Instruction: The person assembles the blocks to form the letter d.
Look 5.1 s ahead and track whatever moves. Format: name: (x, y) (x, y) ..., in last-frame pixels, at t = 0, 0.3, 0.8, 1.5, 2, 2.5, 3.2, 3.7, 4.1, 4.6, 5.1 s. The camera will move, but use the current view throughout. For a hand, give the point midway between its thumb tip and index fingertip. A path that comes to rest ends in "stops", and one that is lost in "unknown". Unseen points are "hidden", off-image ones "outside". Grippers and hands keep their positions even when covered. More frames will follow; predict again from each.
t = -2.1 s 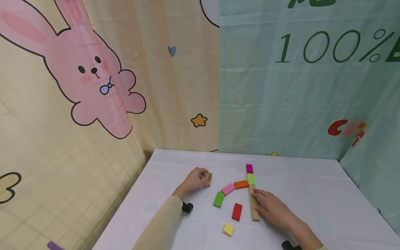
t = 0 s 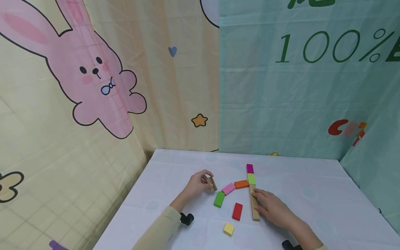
short wooden block: (212, 184) (214, 188) (217, 194) (220, 203) (220, 209) (221, 216) (221, 217) (221, 217) (222, 220) stops
left hand: (212, 182) (214, 184) (217, 190) (218, 199) (218, 204) (216, 210) (216, 212) (215, 210) (219, 204) (232, 204) (237, 207)

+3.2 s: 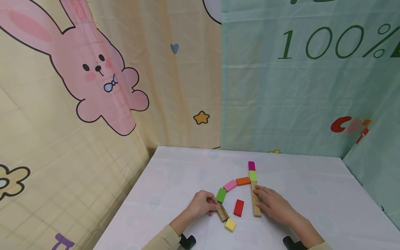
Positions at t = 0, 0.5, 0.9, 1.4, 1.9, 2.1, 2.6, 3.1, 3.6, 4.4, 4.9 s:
left hand: (218, 209) (216, 206) (220, 200) (234, 201) (239, 204) (241, 206) (241, 207) (243, 211) (243, 211) (238, 205) (238, 213)

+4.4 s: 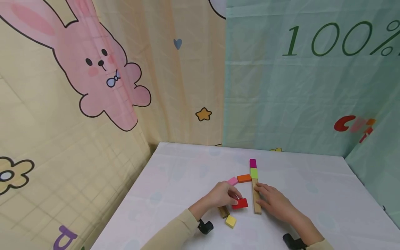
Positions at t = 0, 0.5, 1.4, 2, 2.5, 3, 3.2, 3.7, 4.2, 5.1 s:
red block: (240, 203) (238, 211) (239, 215) stops
left hand: (239, 202) (238, 210) (237, 213) (237, 215) (237, 216) (235, 206) (230, 200) (228, 199) (227, 199) (226, 202)

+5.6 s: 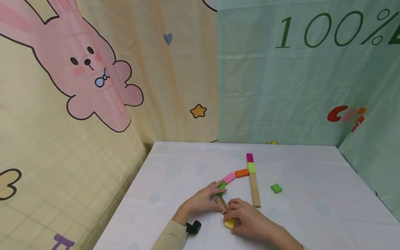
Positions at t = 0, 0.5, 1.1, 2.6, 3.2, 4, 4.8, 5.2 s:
yellow square block: (229, 224) (229, 221) (235, 216) (251, 211) stops
right hand: (225, 229) (225, 226) (230, 220) (245, 215) (243, 218) (241, 219) (259, 194) (266, 190)

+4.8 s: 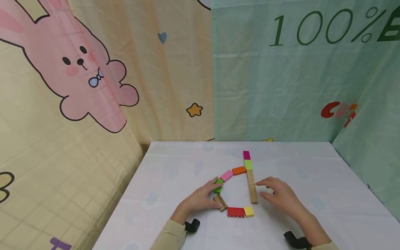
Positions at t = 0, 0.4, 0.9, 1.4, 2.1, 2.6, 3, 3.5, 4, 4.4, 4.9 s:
green square block: (273, 185) (273, 185) (273, 185) (274, 187) (274, 189) (271, 190) (267, 190) (260, 197) (257, 203) (257, 207) (257, 207)
right hand: (257, 191) (263, 187) (268, 187) (271, 190) (272, 192) (268, 192) (264, 193) (258, 199) (254, 206) (253, 210) (253, 211)

